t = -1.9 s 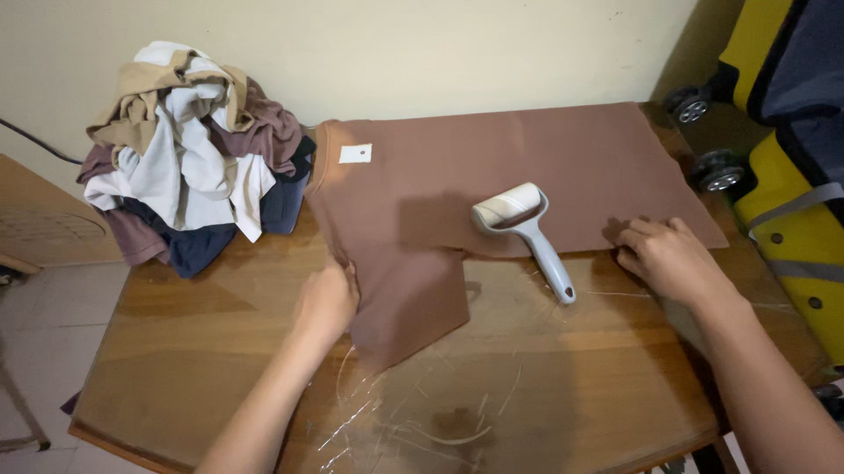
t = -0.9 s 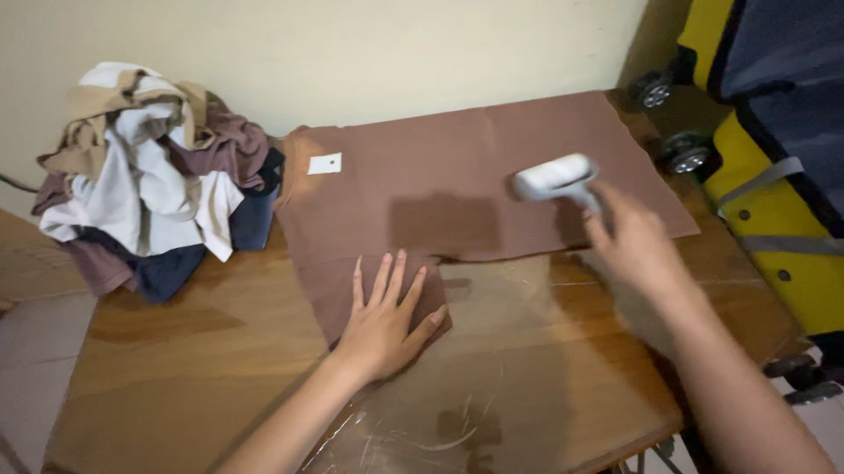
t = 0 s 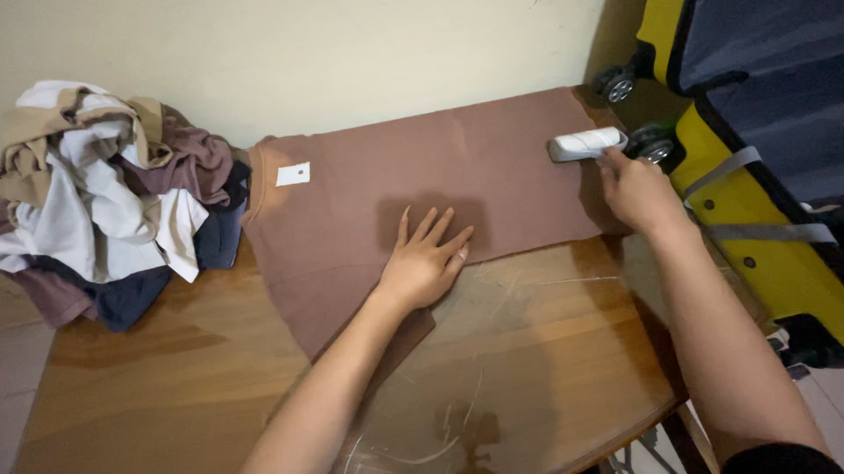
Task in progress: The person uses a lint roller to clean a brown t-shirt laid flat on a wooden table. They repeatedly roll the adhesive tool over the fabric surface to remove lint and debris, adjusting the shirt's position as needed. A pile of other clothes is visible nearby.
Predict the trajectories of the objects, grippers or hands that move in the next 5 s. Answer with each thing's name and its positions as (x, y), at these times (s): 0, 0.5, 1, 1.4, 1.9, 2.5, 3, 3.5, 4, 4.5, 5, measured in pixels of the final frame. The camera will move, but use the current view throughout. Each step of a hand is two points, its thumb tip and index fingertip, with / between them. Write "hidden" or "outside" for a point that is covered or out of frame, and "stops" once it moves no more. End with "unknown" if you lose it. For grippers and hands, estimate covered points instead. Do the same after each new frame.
gray lint roller: (592, 149) (583, 139) (585, 149) (594, 164) (596, 160) (555, 171) (548, 165) (541, 145) (545, 150) (558, 176) (534, 175)
right hand: (603, 165)/(604, 154) (594, 155)/(596, 146) (607, 164)/(604, 149) (617, 178)/(614, 160) (609, 181)/(614, 159) (570, 192)/(571, 171) (574, 183)/(568, 167) (555, 172)/(555, 152) (560, 175)/(562, 155) (580, 195)/(578, 170) (555, 190)/(554, 174)

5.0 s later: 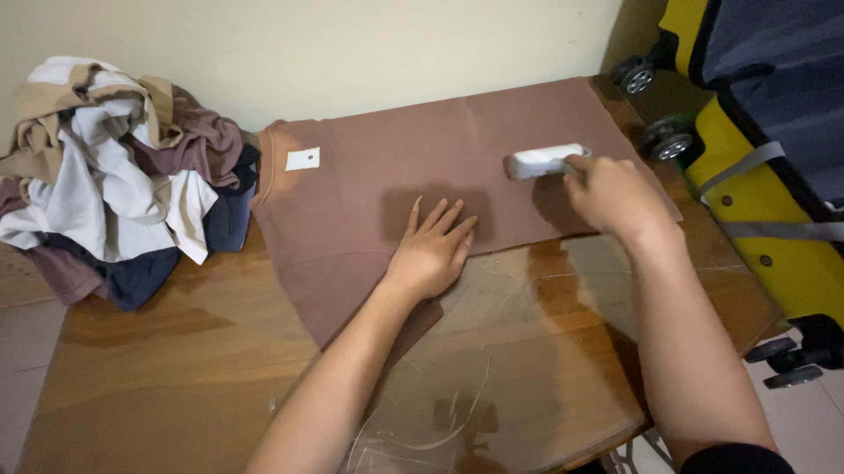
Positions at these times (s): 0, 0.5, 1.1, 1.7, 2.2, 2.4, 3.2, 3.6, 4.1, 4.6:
gray lint roller: (550, 165) (536, 156) (528, 142) (531, 148) (540, 171) (524, 164) (498, 160) (494, 150) (494, 148) (501, 170)
left hand: (470, 238)/(473, 218) (469, 243)/(472, 219) (468, 244)/(470, 219) (468, 244)/(471, 219) (469, 243)/(470, 218) (448, 216)/(447, 196) (439, 228)/(429, 199) stops
right hand: (573, 180)/(572, 164) (548, 171)/(545, 160) (536, 163)/(538, 145) (541, 165)/(541, 155) (557, 186)/(557, 172) (536, 185)/(536, 167) (511, 185)/(513, 159) (504, 173)/(504, 149) (499, 170)/(501, 157) (509, 191)/(511, 177)

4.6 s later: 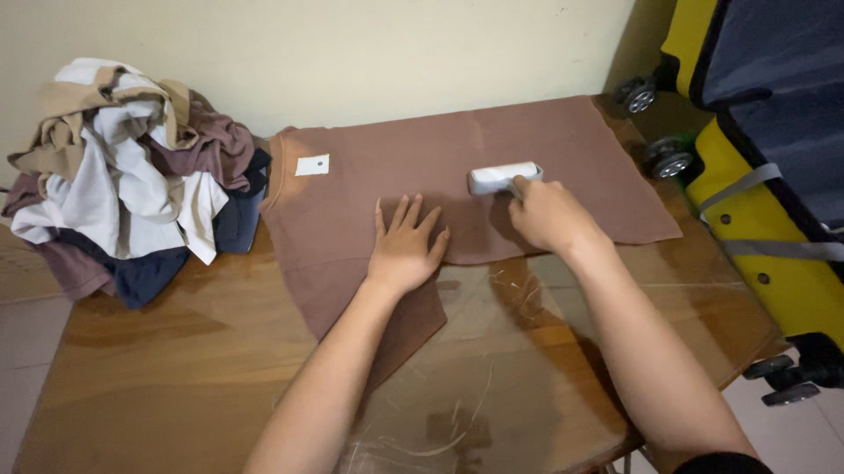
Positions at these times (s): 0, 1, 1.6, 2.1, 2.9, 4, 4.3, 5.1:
gray lint roller: (506, 182) (468, 177) (463, 165) (463, 164) (467, 191) (412, 189) (410, 167) (410, 181)
left hand: (445, 236)/(434, 207) (419, 226)/(406, 201) (418, 227)/(406, 202) (419, 227)/(407, 202) (440, 225)/(436, 198) (425, 214)/(414, 193) (420, 185)/(416, 176) (414, 203)/(411, 197)
right hand: (515, 202)/(516, 189) (476, 201)/(475, 178) (471, 187)/(472, 171) (470, 188)/(470, 167) (460, 202)/(476, 196) (467, 227)/(476, 193) stops

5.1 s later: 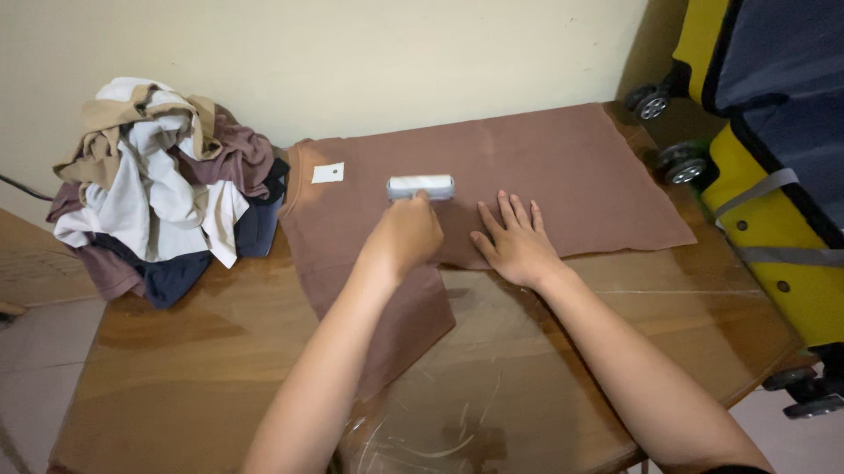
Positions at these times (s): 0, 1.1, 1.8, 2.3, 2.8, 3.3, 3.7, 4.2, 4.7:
gray lint roller: (421, 191) (384, 207) (383, 168) (386, 184) (386, 207) (351, 191) (349, 184) (350, 175) (352, 200)
left hand: (425, 211)/(422, 206) (389, 251)/(371, 206) (386, 210)/(373, 167) (392, 232)/(378, 186) (396, 246)/(380, 207) (355, 216)/(348, 195) (347, 206)/(345, 190) (349, 203)/(343, 179) (348, 230)/(341, 203)

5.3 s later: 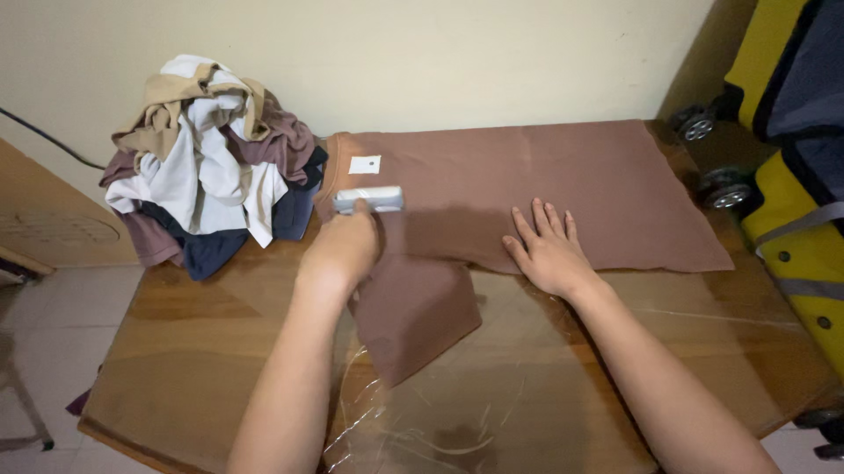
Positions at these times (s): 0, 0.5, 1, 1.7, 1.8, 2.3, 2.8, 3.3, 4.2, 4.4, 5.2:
gray lint roller: (368, 203) (359, 175) (358, 170) (353, 207) (346, 200) (333, 190) (335, 163) (336, 182) (355, 195) (415, 189) (423, 208)
left hand: (358, 223)/(358, 210) (362, 202)/(353, 182) (357, 181)/(355, 177) (357, 231)/(350, 210) (351, 218)/(344, 199) (339, 215)/(332, 196) (337, 173)/(338, 173) (333, 201)/(331, 204) (352, 224)/(343, 199) (404, 233)/(392, 199) (384, 222)/(375, 200)
right hand: (508, 239)/(518, 209) (510, 241)/(519, 210) (510, 242)/(519, 212) (511, 241)/(520, 210) (509, 242)/(520, 212) (510, 241)/(519, 210) (510, 242)/(520, 212) (512, 240)/(521, 210) (511, 241)/(520, 211) (511, 242)/(521, 211) (549, 221)/(560, 189)

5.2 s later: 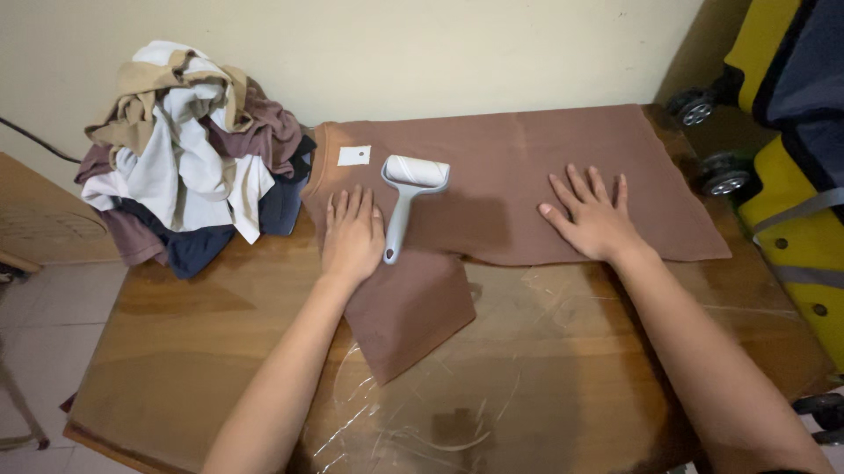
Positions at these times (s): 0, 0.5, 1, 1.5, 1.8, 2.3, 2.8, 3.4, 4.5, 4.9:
gray lint roller: (411, 186) (411, 186) (411, 186) (411, 186) (417, 221) (524, 191) (557, 166) (653, 158) (639, 142) (644, 153)
brown t-shirt with white tag: (484, 201) (483, 201) (486, 218) (484, 226) (483, 216) stops
left hand: (375, 212)/(366, 189) (396, 232)/(372, 195) (395, 263)/(369, 223) (381, 256)/(363, 235) (438, 247)/(411, 266) (520, 221)/(508, 238) (531, 245)/(523, 219) stops
right hand: (543, 209)/(554, 175) (545, 215)/(556, 182) (549, 240)/(559, 203) (548, 250)/(559, 213) (526, 252)/(530, 214) (516, 256)/(531, 212) (575, 196)/(586, 174) (677, 180)/(681, 158) (652, 159)/(662, 141) (670, 179)/(672, 150)

